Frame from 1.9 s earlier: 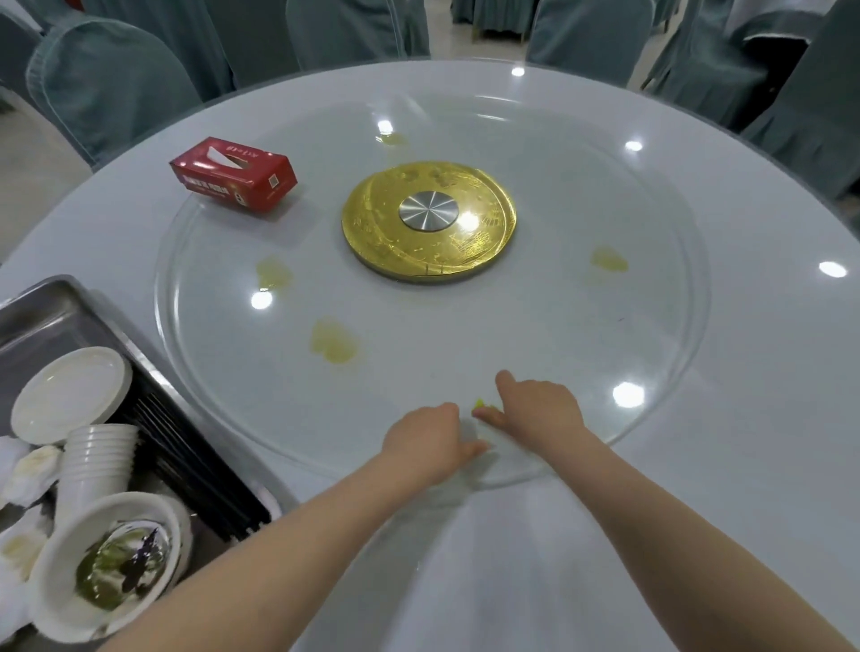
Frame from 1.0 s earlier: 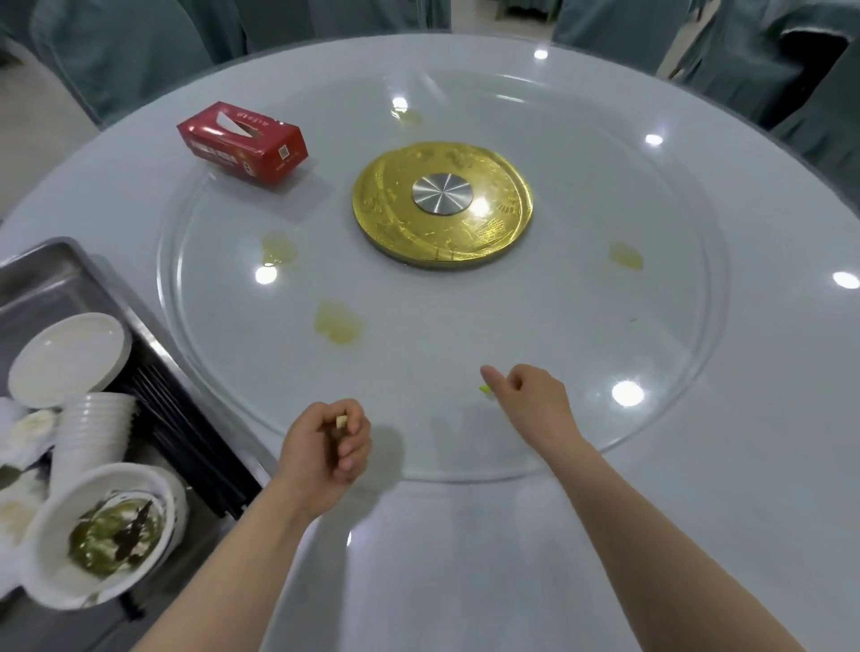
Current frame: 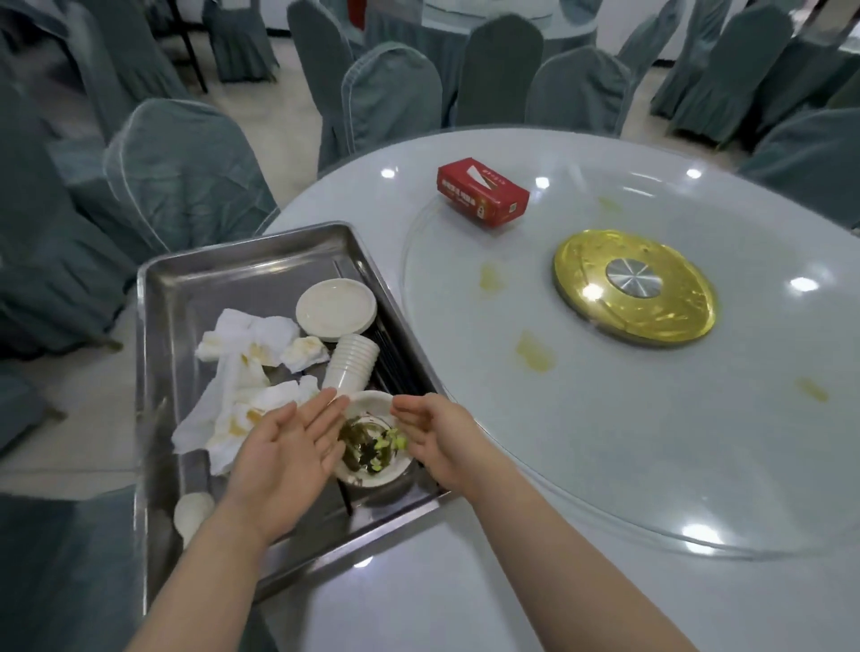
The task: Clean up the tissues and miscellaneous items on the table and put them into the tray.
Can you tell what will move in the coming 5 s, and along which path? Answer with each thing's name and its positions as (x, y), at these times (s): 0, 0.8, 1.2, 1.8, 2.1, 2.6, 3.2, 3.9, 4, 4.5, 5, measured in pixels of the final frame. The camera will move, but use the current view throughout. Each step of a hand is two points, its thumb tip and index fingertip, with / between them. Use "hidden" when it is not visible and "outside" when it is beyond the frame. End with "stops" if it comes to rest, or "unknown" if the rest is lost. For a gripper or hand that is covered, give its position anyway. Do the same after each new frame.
red tissue box: (482, 192) (482, 192) (482, 192) (482, 192) (467, 314) (516, 381) (562, 413) (554, 408) (554, 406) (545, 396) (521, 362)
white tissue sheet: (478, 176) (478, 176) (478, 176) (478, 176) (478, 176) (478, 176) (535, 407) (528, 401) (533, 395) (600, 363) (712, 474)
left hand: (301, 401)/(339, 390) (329, 362)/(358, 351) (368, 348)/(394, 339) (406, 332)/(429, 324) (459, 331)/(445, 293) (497, 381)/(474, 316) (542, 417)/(518, 338) (531, 410)/(512, 332) (530, 407)/(513, 330) (517, 396)/(499, 321) (539, 382)/(545, 315)
right hand: (400, 406)/(388, 405) (574, 468)/(588, 445) (571, 496)/(585, 455) (587, 442)/(607, 409) (558, 414)/(573, 381) (566, 412)/(575, 381) (565, 393)/(569, 386) (565, 374)/(563, 377) (578, 368)/(575, 369) (669, 354)/(668, 354) (751, 472)/(758, 453)

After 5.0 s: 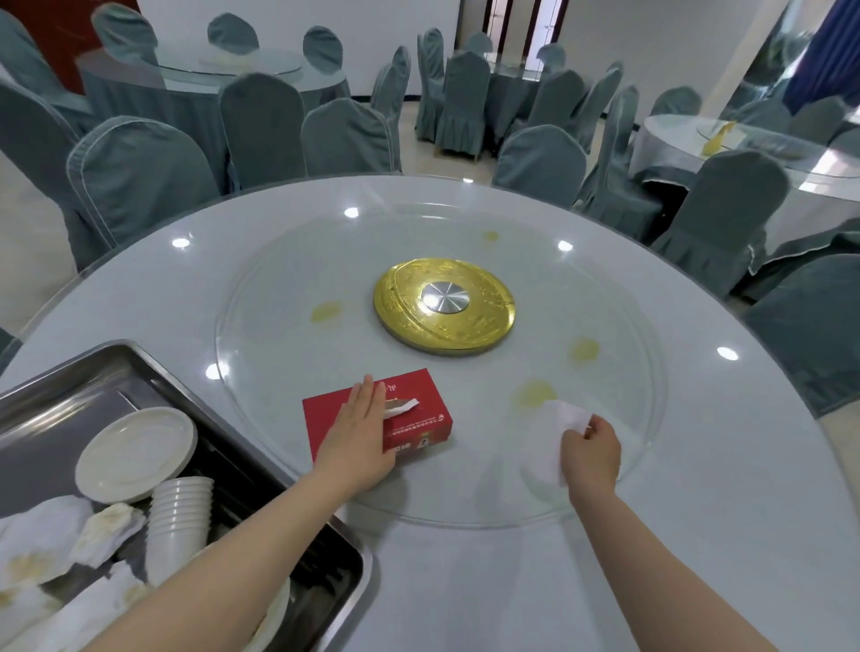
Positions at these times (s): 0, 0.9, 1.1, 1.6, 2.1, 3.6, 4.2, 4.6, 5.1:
red tissue box: (378, 417) (342, 409) stops
white tissue sheet: (558, 438) (564, 389) (536, 377) (540, 342) (523, 360) (575, 336) (516, 356) (488, 377) (512, 395)
left hand: (395, 440)/(377, 374) (484, 491)/(447, 416) (482, 492)/(446, 415) (479, 492)/(445, 416) (477, 493)/(445, 416) (416, 476)/(380, 395) (386, 469)/(363, 388) (383, 467)/(361, 385) (434, 475)/(389, 398)
right hand: (574, 438)/(573, 420) (548, 419)/(552, 405) (534, 432)/(539, 403) (569, 379)/(576, 355) (515, 402)/(507, 381) (605, 367)/(601, 352) (514, 405)/(507, 389) (479, 441)/(470, 419) (507, 458)/(500, 436)

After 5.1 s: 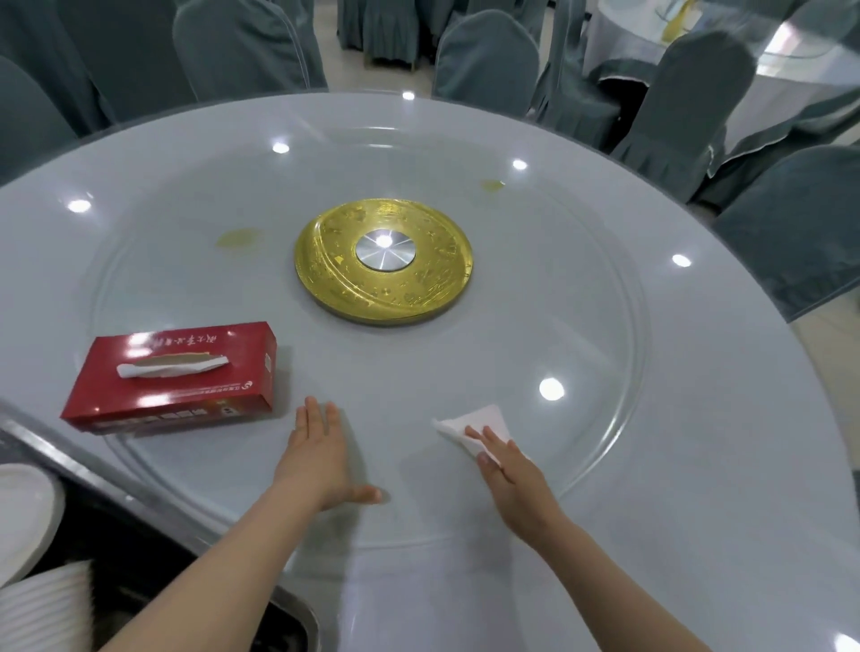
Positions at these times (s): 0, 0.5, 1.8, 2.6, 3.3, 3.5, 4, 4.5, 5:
white tissue sheet: (474, 430) (550, 420) (428, 367) (432, 356) (387, 294) (370, 295) (423, 353) (485, 390) (433, 394)
left hand: (392, 490)/(325, 397) (434, 394)/(411, 348) (225, 387)/(180, 343) (250, 397)/(208, 366) (263, 404)/(222, 373) (276, 414)/(236, 382) (347, 452)/(330, 422) (351, 444)/(339, 406) (228, 431)/(163, 384)
right hand: (479, 453)/(468, 425) (563, 425)/(539, 417) (425, 375)/(413, 366) (394, 347)/(417, 338) (353, 286)/(359, 285) (352, 300)/(355, 291) (400, 367)/(400, 355) (463, 398)/(463, 380) (411, 419)/(404, 394)

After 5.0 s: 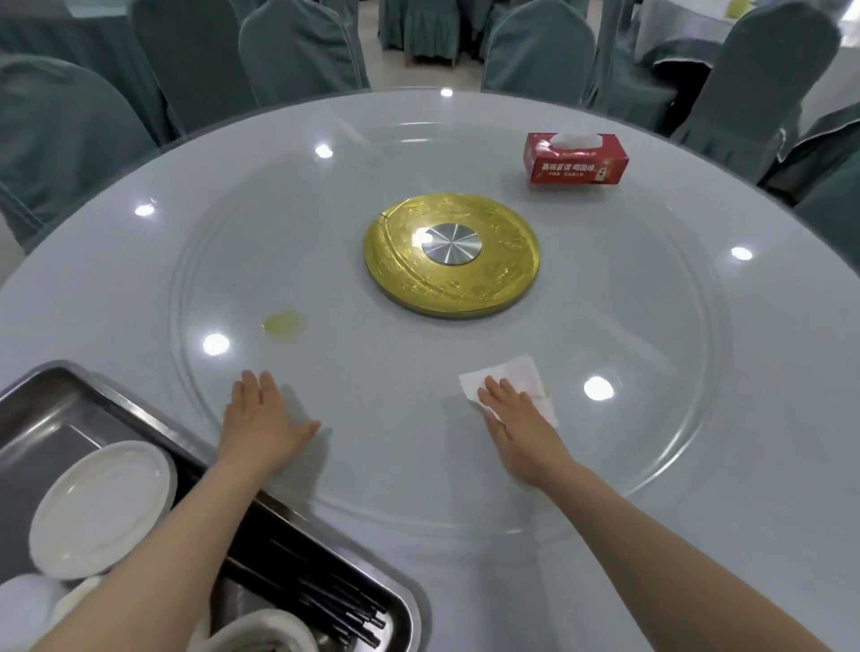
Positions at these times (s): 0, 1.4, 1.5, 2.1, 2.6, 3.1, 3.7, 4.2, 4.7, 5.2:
white tissue sheet: (509, 386) (577, 408) (580, 405) (459, 418) (445, 485) (510, 510) (581, 604) (662, 480) (485, 560) (455, 606)
left hand: (315, 416)/(255, 371) (364, 464)/(300, 390) (356, 466)/(290, 392) (387, 488)/(317, 417) (332, 486)/(336, 430) (341, 506)/(357, 458) (406, 545)/(407, 496) (384, 560)/(380, 514) outside/(277, 601) outside
right hand: (488, 410)/(478, 386) (544, 405)/(541, 387) (543, 400)/(545, 380) (426, 434)/(426, 404) (424, 497)/(410, 462) (495, 489)/(484, 444) (532, 523)/(493, 497) (614, 459)/(593, 433) (445, 522)/(416, 485) (475, 528)/(422, 503)

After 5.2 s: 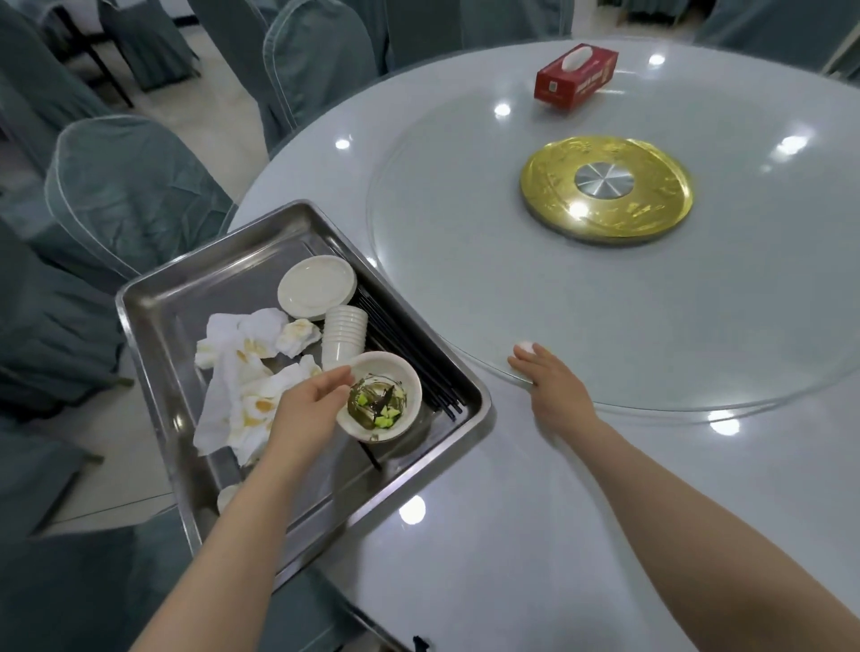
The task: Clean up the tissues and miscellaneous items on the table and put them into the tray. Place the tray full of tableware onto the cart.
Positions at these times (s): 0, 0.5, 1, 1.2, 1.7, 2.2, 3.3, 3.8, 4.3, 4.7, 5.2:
white tissue sheet: (525, 350) (589, 377) (426, 361) (255, 370) (33, 398) (33, 398) (33, 398) (33, 398) hidden hidden hidden
large steel tray: (289, 376) (289, 376) (289, 376) (289, 376) (289, 376) (289, 376) (236, 423) outside outside hidden hidden
left hand: (344, 389)/(351, 365) (346, 401)/(345, 373) (257, 420)/(260, 398) (204, 435)/(209, 413) (125, 467)/(137, 444) (147, 426)/(156, 406) (60, 537)/(7, 508) outside unknown
right hand: (548, 383)/(512, 354) (606, 388)/(595, 370) (475, 363)/(451, 331) (351, 363)/(330, 343) (267, 352)/(241, 341) (328, 335)/(302, 324) (333, 340)/(313, 311) outside outside unknown

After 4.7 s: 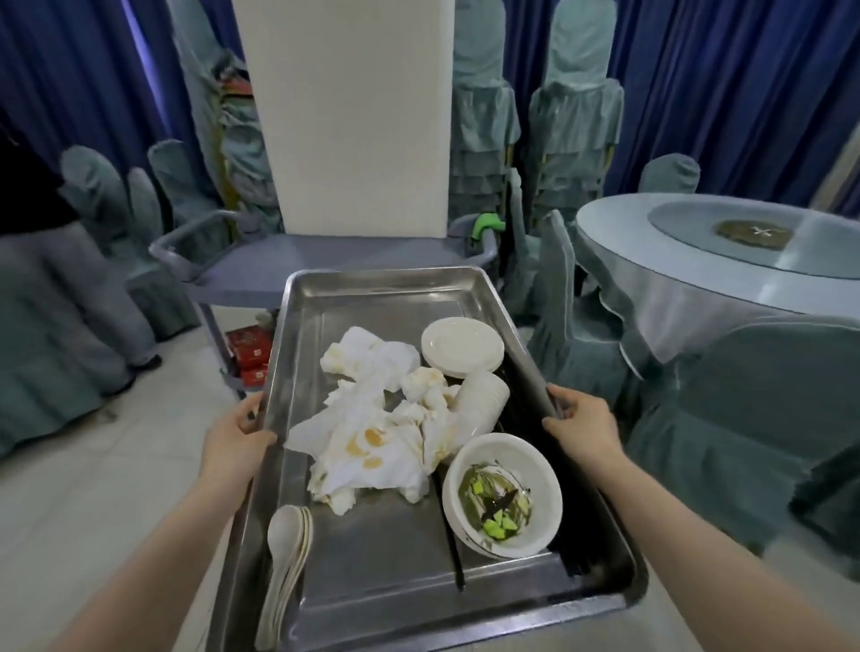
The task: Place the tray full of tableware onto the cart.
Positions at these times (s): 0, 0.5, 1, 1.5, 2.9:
large steel tray: (410, 441) (324, 335) (303, 294) (322, 275) (360, 250)
left hand: (271, 439)/(260, 391) (230, 356)/(211, 327) (228, 303)/(212, 286) (268, 287)/(244, 283) (347, 273)/(344, 276)
right hand: (544, 425)/(545, 387) (410, 310)/(407, 292) (368, 273)/(366, 263) (363, 250)/(358, 242) (375, 232)/(366, 233)

